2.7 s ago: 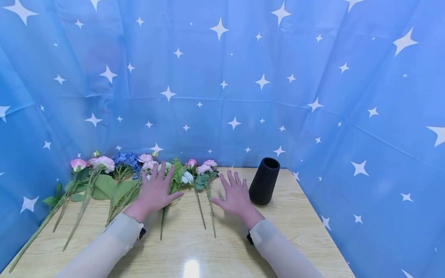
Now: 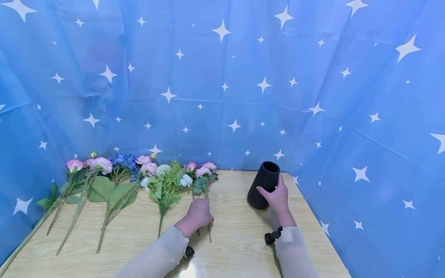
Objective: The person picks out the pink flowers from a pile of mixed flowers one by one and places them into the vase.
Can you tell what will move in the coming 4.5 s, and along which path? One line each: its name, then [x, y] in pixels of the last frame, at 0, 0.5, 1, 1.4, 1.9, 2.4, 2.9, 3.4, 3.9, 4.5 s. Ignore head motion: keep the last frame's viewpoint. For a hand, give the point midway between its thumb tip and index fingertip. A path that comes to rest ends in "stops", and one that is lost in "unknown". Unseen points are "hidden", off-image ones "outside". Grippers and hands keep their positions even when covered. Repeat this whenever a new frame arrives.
pink flower stem with two blooms and dark leaves: [207, 184] [209, 184] [209, 182] [208, 178] [210, 167] [209, 159] [213, 154] [214, 151] [222, 154] [228, 159]
left hand: [214, 218] [211, 217] [208, 210] [208, 203] [211, 195] [212, 191] [213, 190] [216, 190] [221, 195] [226, 199]
right hand: [270, 179] [270, 179] [268, 180] [268, 179] [272, 174] [280, 169] [278, 167] [256, 170] [236, 178] [231, 182]

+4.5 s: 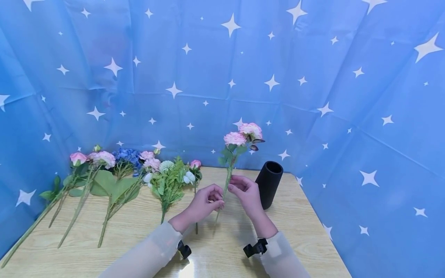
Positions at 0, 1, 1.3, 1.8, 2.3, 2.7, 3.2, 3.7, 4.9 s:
pink flower stem with two blooms and dark leaves: [233, 158] [238, 164] [239, 164] [252, 160] [282, 153] [311, 156] [322, 160] [323, 161] [330, 164]
left hand: [229, 199] [231, 205] [231, 205] [234, 209] [238, 215] [248, 200] [257, 189] [266, 190] [264, 191]
right hand: [235, 181] [234, 186] [234, 184] [245, 178] [270, 167] [291, 164] [299, 163] [301, 164] [309, 163]

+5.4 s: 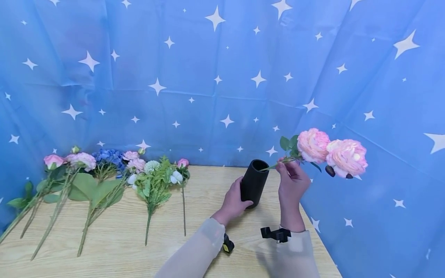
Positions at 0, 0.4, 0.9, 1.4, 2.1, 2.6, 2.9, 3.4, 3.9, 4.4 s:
pink flower stem with two blooms and dark leaves: [300, 157] [292, 156] [282, 154] [278, 153] [276, 158] [270, 164] stops
right hand: [286, 160] [280, 161] [275, 163] [272, 164] [270, 165] [271, 166] [273, 165] [273, 167] [268, 168] [266, 171]

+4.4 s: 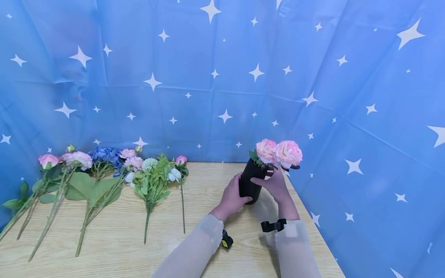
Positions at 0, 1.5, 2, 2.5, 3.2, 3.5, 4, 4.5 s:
left hand: [252, 184] [250, 185] [235, 184] [222, 191] [196, 192] [189, 194] [172, 191] [146, 179]

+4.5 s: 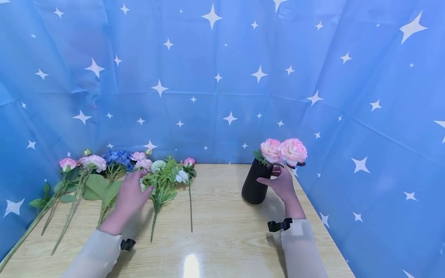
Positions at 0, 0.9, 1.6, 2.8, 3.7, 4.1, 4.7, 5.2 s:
pink flower stem with two blooms and a pale bud: [137, 170] [137, 170] [132, 179] [132, 176] [126, 166] [135, 163] [142, 152] [146, 152]
left hand: [155, 180] [135, 193] [120, 203] [117, 205] [111, 198] [129, 197] [143, 190] [150, 191]

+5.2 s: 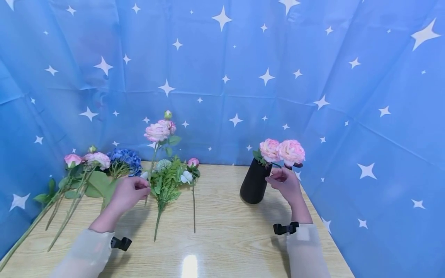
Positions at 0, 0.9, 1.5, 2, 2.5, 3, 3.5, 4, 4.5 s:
pink flower stem with two blooms and a pale bud: [155, 151] [174, 156] [193, 158] [207, 158] [207, 161] [219, 168] [223, 172] stops
left hand: [155, 190] [174, 196] [189, 198] [202, 196] [204, 201] [213, 209] [215, 215] stops
right hand: [275, 176] [255, 189] [246, 181] [237, 182] [232, 181] [225, 185] stops

